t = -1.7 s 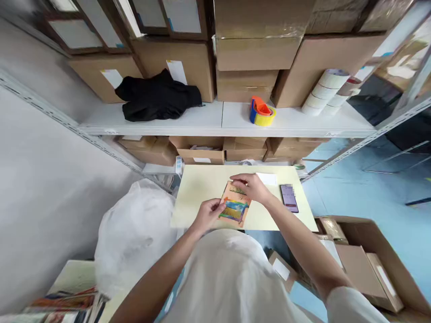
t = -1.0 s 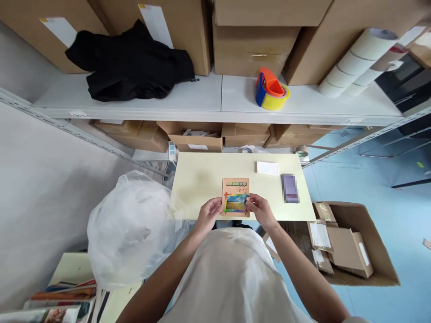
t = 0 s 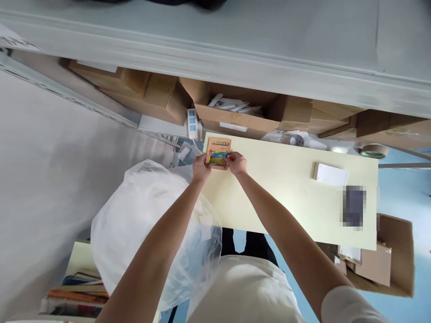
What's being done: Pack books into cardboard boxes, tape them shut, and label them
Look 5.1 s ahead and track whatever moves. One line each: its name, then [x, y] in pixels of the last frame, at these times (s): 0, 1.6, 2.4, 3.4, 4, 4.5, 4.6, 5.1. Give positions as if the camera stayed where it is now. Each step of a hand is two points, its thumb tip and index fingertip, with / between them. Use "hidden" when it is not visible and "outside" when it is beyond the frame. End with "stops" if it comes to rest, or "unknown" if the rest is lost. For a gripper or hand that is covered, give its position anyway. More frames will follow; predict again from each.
orange and blue tape dispenser with yellow tape: hidden outside [328, 211] [321, 208] stops
white foam wrapping sheet: hidden hidden hidden hidden hidden [153, 223] [153, 223] [141, 258]
left hand: [210, 165]/[211, 157] outside [334, 235]/[326, 214] [295, 240]/[285, 225] [212, 295]/[205, 274] [163, 237]/[155, 218] [151, 238]/[142, 220] [146, 251]/[137, 233]
right hand: [227, 160]/[226, 157] outside [329, 225]/[334, 211] [348, 236]/[362, 220] [258, 233]/[249, 228] [171, 219]/[164, 207] [168, 217]/[165, 205] [136, 249]/[137, 246]

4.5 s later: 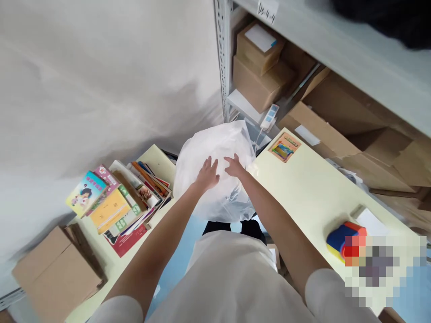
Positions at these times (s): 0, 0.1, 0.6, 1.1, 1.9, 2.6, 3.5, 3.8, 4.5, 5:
white foam wrapping sheet: [217, 161] [217, 161] [222, 172] [215, 179] [171, 157] [175, 167] [308, 279] [343, 238] [302, 203] [294, 198]
left hand: [219, 176]/[218, 160] [211, 171]/[210, 156] [220, 172]/[217, 158] [195, 152]/[199, 146] [118, 108]/[131, 89] [115, 95]/outside [407, 284]/outside [319, 208]/[319, 183] [285, 160]/[275, 150] [275, 166]/[284, 152]
right hand: [226, 169]/[223, 158] [222, 167]/[221, 158] [233, 162]/[231, 161] [237, 163]/[244, 148] [219, 183]/[222, 164] [236, 157]/[227, 153] outside/[398, 250] outside [358, 235]/[352, 230] [343, 226]/[350, 209]

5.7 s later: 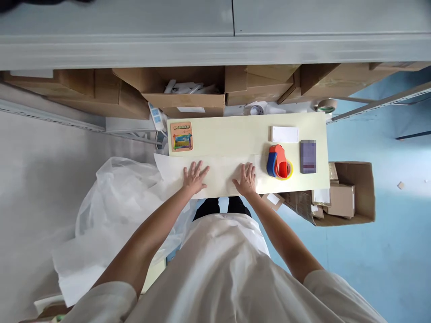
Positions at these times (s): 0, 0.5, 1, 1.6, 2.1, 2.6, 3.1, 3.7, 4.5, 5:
small orange picture book: [181, 136] [181, 136] [182, 139] [237, 176] [242, 171] [242, 170] [242, 171] [247, 168] [242, 169] [243, 166]
white foam wrapping sheet: [209, 175] [206, 175] [206, 175] [206, 175] [206, 175] [206, 175] [211, 175] [216, 172] [215, 172] [220, 169]
left hand: [206, 185]/[208, 167] [196, 164]/[189, 153] [178, 148]/[181, 143] [228, 188]/[228, 174] [236, 186]/[232, 173] [240, 193]/[241, 177] [244, 194]/[243, 177] [240, 170]/[247, 173] [236, 173]/[234, 172] [237, 173]/[242, 172]
right hand: [234, 179]/[243, 165] [215, 162]/[218, 149] [189, 145]/[190, 142] [246, 184]/[248, 180] [254, 183]/[250, 175] [248, 181]/[254, 168] [253, 179]/[257, 178] [247, 178]/[243, 171] [249, 179]/[250, 172] [238, 179]/[242, 171]

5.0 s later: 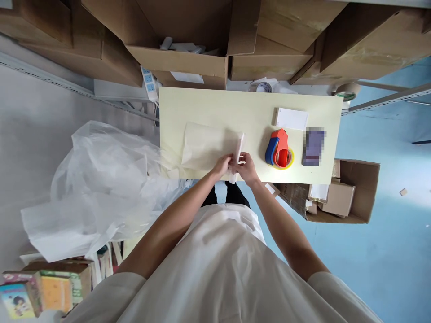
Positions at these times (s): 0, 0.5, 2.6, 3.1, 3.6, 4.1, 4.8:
small orange picture book: [238, 150] [229, 149] [212, 154] [196, 132] [179, 103] [178, 107] [178, 107]
white foam wrapping sheet: [213, 150] [214, 149] [212, 156] [196, 134] [179, 105] stops
left hand: [231, 157]/[237, 157] [219, 154]/[221, 156] [198, 157]/[202, 159] [185, 139]/[190, 143] [170, 118]/[172, 119] [186, 174]/[188, 166] [167, 305]/[166, 287]
right hand: [231, 163]/[237, 155] [233, 161]/[238, 155] [222, 169]/[227, 160] [202, 147]/[203, 140] [190, 130]/[196, 122] [230, 180]/[230, 175] [172, 245]/[173, 233]

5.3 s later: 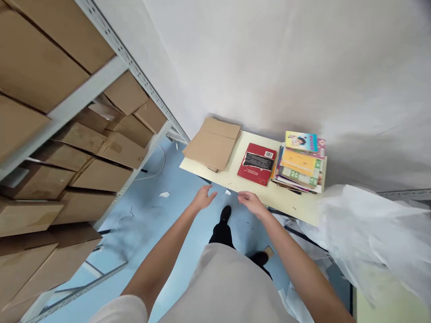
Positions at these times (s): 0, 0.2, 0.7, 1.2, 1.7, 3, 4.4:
small brown folding cardboard box: [212, 144] [212, 144] [209, 143] [206, 144] [337, 276] outside outside
left hand: [217, 193]/[213, 187] [214, 172]/[211, 167] [197, 158]/[196, 160] [167, 136]/[167, 136] [354, 253]/[333, 235] outside outside
right hand: [238, 199]/[237, 195] [225, 172]/[228, 168] [215, 159]/[218, 159] [237, 179]/[238, 172] outside outside outside

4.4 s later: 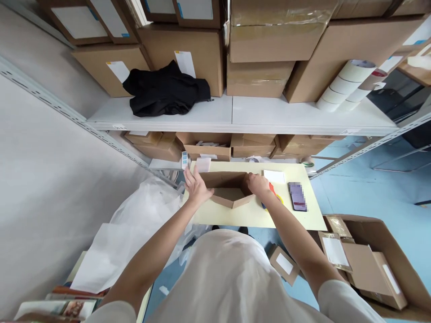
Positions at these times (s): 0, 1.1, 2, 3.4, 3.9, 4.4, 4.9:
small brown folding cardboard box: [228, 188] [226, 184] [226, 179] [227, 188] stops
left hand: [212, 189]/[198, 170] [208, 190]/[206, 172] [207, 188]/[207, 162] [212, 197]/[209, 185] [219, 198]/[215, 180] [211, 198]/[215, 187] [212, 205]/[212, 190]
right hand: [248, 181]/[250, 180] [249, 183]/[243, 172] [248, 183]/[242, 171] [244, 180]/[255, 162] [254, 190]/[252, 179] [236, 192]/[236, 194] [247, 199]/[247, 200]

